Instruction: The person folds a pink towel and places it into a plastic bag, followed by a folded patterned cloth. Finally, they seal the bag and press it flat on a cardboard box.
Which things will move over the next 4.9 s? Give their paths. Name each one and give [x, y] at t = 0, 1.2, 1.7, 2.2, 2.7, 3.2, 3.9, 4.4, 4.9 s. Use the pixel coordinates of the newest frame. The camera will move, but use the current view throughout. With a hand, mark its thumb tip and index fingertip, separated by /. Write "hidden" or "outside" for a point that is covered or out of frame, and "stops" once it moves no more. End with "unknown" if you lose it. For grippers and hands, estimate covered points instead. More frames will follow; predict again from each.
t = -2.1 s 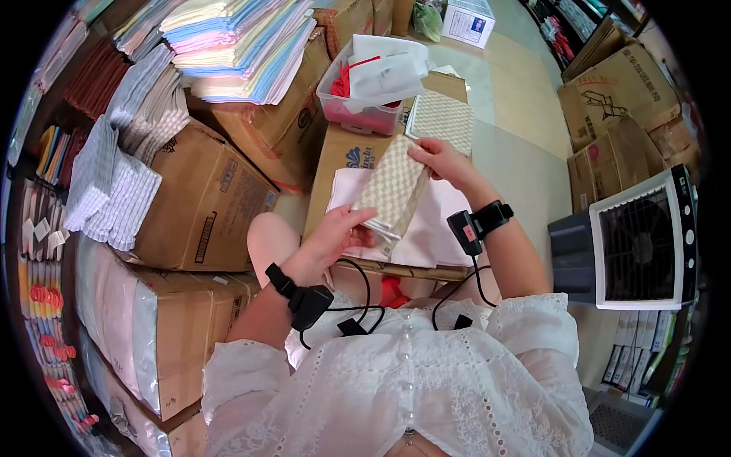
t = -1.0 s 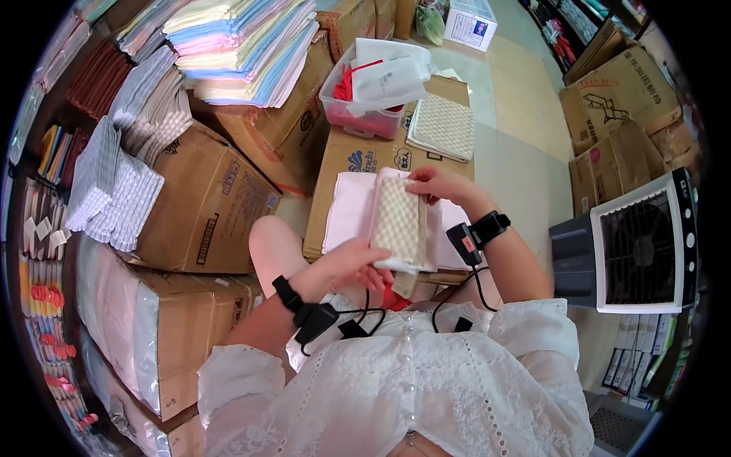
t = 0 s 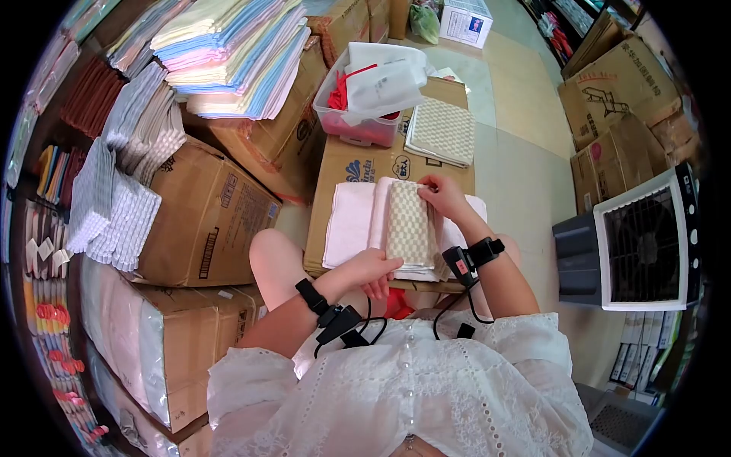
red ribbon strip: [361, 70] [361, 70] [361, 70] [354, 70] [349, 71] [385, 91] [408, 215] [414, 219] [409, 223]
left hand: [403, 258]/[390, 277] [418, 249]/[421, 221] [420, 240]/[423, 215] [415, 243]/[422, 212] [418, 248]/[417, 231] [422, 245]/[428, 218] [399, 234]/[406, 219] [406, 247]/[412, 233] [407, 251]/[409, 246]
right hand: [418, 188]/[419, 184] [419, 188]/[422, 187] [414, 177]/[415, 173] [353, 77]/[352, 78] [360, 78]/[360, 78] [387, 93]/[388, 98] [405, 201]/[408, 211] [411, 192]/[418, 200] [407, 198]/[415, 193]

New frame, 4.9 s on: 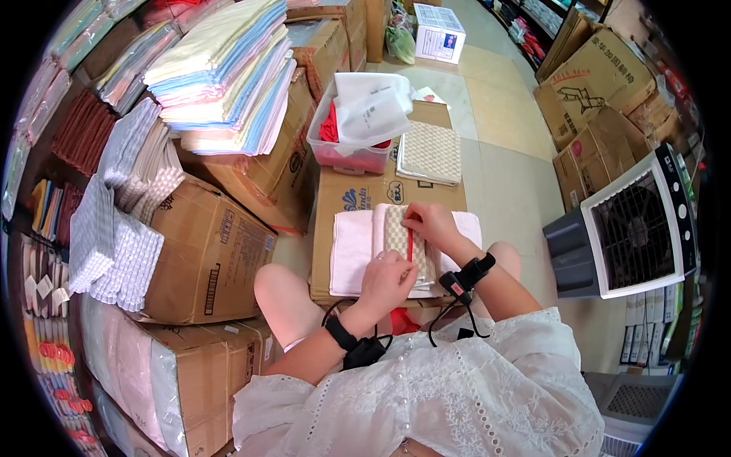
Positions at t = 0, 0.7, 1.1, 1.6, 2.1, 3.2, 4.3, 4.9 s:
frosted plastic bag with round logo: [372, 118] [372, 118] [375, 108] [455, 129] [487, 160] [474, 162] [442, 197] [300, 277]
creased frosted plastic bag: hidden hidden hidden hidden hidden [371, 110] [381, 112] [349, 121]
left hand: [411, 271]/[412, 266] [424, 281]/[415, 242] [425, 281]/[416, 243] [423, 265]/[421, 232] [482, 226]/[481, 215] [372, 113]/[387, 111] [367, 108]/[364, 111] [319, 301]/[329, 305]
right hand: [405, 221]/[412, 216] [392, 137]/[399, 130] [390, 102]/[396, 100] [523, 134]/[512, 136] [519, 189]/[520, 195] [551, 194]/[551, 205] [523, 189]/[515, 174] [328, 321]/[339, 316]

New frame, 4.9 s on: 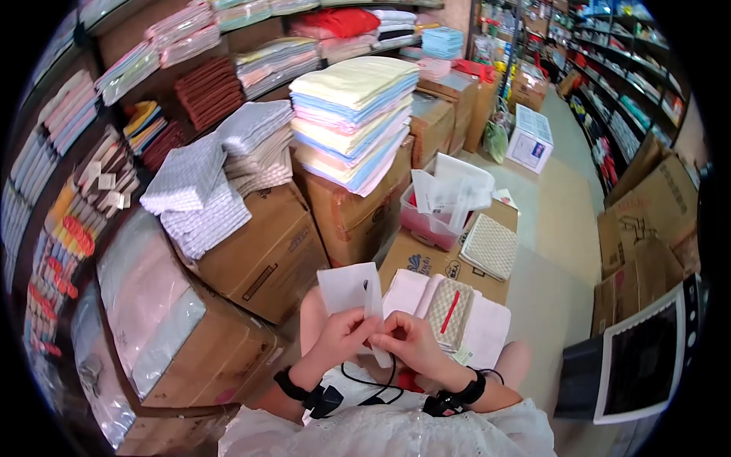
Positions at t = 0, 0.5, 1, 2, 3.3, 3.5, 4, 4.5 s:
frosted plastic bag with round logo: [352, 303] [352, 309] [352, 292] [341, 273] [376, 278] [379, 280] [381, 282] [387, 290]
left hand: [374, 318]/[378, 326] [372, 319]/[377, 331] [393, 334]/[388, 332] [312, 253]/[353, 240] [382, 276]/[392, 248] [380, 274]/[392, 249] [371, 253]/[412, 241] [370, 253]/[417, 245]
right hand: [372, 336]/[382, 337] [410, 311]/[417, 316] [387, 304]/[395, 303] [350, 347]/[358, 341] [369, 314]/[376, 303] [369, 320]/[375, 314] [418, 258]/[413, 255] [432, 261]/[431, 261]

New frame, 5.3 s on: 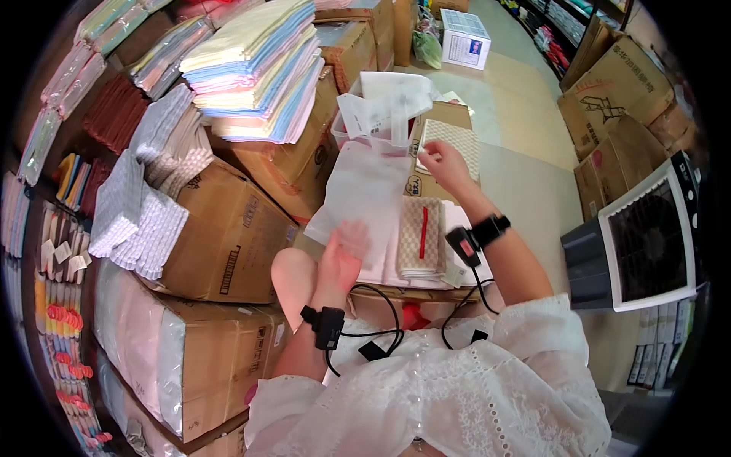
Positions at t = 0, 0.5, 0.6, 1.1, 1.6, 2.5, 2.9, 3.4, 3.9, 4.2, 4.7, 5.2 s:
beige checkered cloth: [421, 235] [420, 230] [419, 233] [457, 230] [462, 215] [446, 218] [456, 223] [513, 212] [540, 209] [519, 243] [481, 274] [463, 263]
folded pink towel: [396, 246] [417, 239] [417, 242] [435, 245] [462, 232] [447, 232] [454, 237] [500, 222] [539, 229] [512, 251] [463, 284] [459, 271]
red ribbon strip: [424, 232] [424, 232] [421, 229] [458, 226] hidden hidden hidden hidden hidden hidden hidden hidden
frosted plastic bag with round logo: [363, 200] [361, 210] [361, 210] [361, 210] [361, 210] [371, 209] [369, 210] [417, 207] [422, 199] [408, 206] [403, 207] [398, 206]
left hand: [333, 227]/[347, 216] [326, 238]/[342, 238] [333, 238]/[346, 245] [415, 246]/[403, 254] [442, 225]/[444, 236] [367, 237]/[371, 205] [342, 244]/[352, 229] [433, 231]/[413, 231] [444, 233]/[418, 237] [452, 243]/[432, 256] [441, 253]/[442, 250] [433, 245]/[427, 242]
right hand: [418, 151]/[426, 148] [426, 230]/[446, 239] [423, 228]/[444, 225] [456, 223]/[452, 218] [449, 230]/[459, 212] [456, 237]/[458, 207] [456, 238]/[459, 208] [485, 222]/[495, 194] [530, 221]/[538, 189] [518, 250]/[514, 212] [475, 282]/[455, 248] [476, 278]/[463, 246]

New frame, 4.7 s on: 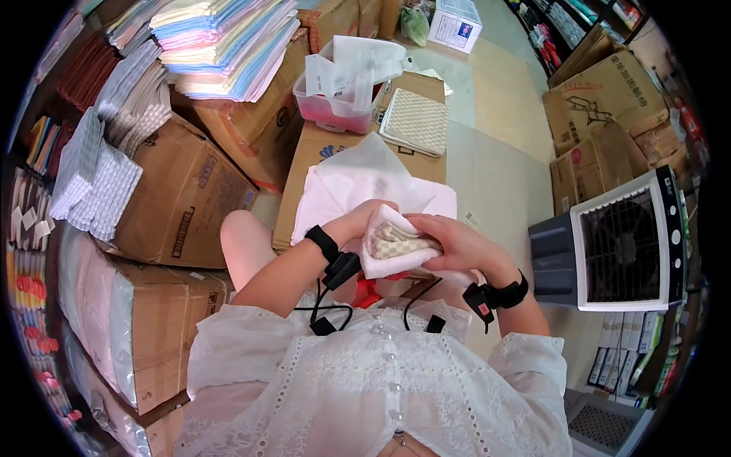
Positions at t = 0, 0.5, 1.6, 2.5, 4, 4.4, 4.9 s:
beige checkered cloth: [400, 241] [404, 237] [397, 209] [385, 228] [425, 179] [426, 165] [387, 156]
folded pink towel: [394, 256] [404, 246] [402, 215] [400, 220] [417, 205] [415, 192] [382, 174]
frosted plastic bag with round logo: [361, 175] [355, 173] [348, 172] [343, 175] [387, 152] [385, 130] [350, 124]
left hand: [395, 226]/[397, 223] [386, 216]/[380, 212] [377, 214]/[380, 201] [373, 192]/[367, 193] [409, 233]/[403, 232] [399, 224]/[394, 222] [396, 186]/[393, 178]
right hand: [427, 260]/[407, 220] [430, 256]/[418, 220] [418, 238]/[419, 194] [405, 235]/[398, 209] [424, 204]/[443, 172] [425, 192]/[457, 153] [394, 190]/[425, 146]

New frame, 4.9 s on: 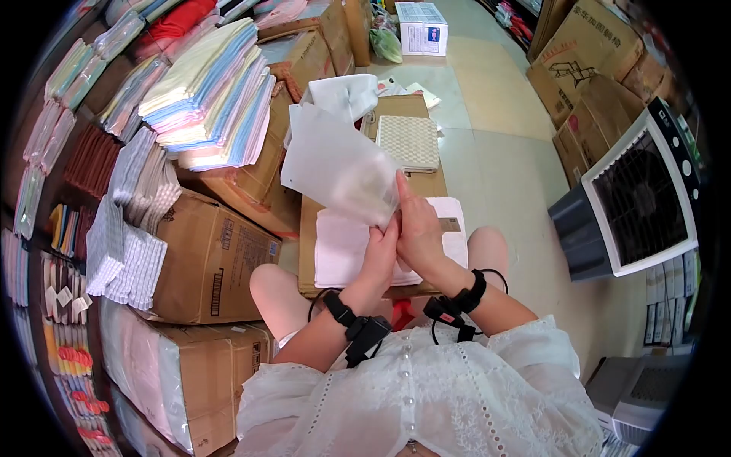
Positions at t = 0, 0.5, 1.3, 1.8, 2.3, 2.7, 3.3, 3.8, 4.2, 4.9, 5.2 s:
beige checkered cloth: [377, 189] [381, 222] [378, 229] [381, 226] [365, 210] [386, 206] [395, 206] [399, 194] [423, 194] [422, 202] hidden
folded pink towel: [377, 206] [381, 219] [372, 210] [372, 207] [362, 207] [375, 205] [383, 203] [387, 187] [408, 176] [409, 184] [412, 182]
frosted plastic bag with round logo: [340, 166] [352, 172] [357, 166] [355, 178] [348, 184] [362, 193] [371, 192] [382, 180] [406, 168] [408, 182] [411, 178]
left hand: [392, 213]/[391, 206] [400, 226]/[386, 204] [378, 221]/[372, 210] [378, 221]/[368, 213] [389, 217]/[389, 222] [389, 232]/[377, 219] [382, 225]/[376, 227] [396, 241]/[394, 240] [392, 234]/[378, 220] [396, 236]/[389, 238] [404, 248]/[399, 246]
right hand: [391, 217]/[405, 170] [401, 210]/[401, 186] [405, 219]/[409, 215] [405, 233]/[411, 224] [390, 251]/[396, 222] [403, 238]/[409, 210] [407, 226]/[407, 212] [406, 217]/[403, 201] [434, 194]/[416, 190] [432, 202]/[416, 201] [423, 210]/[419, 198]

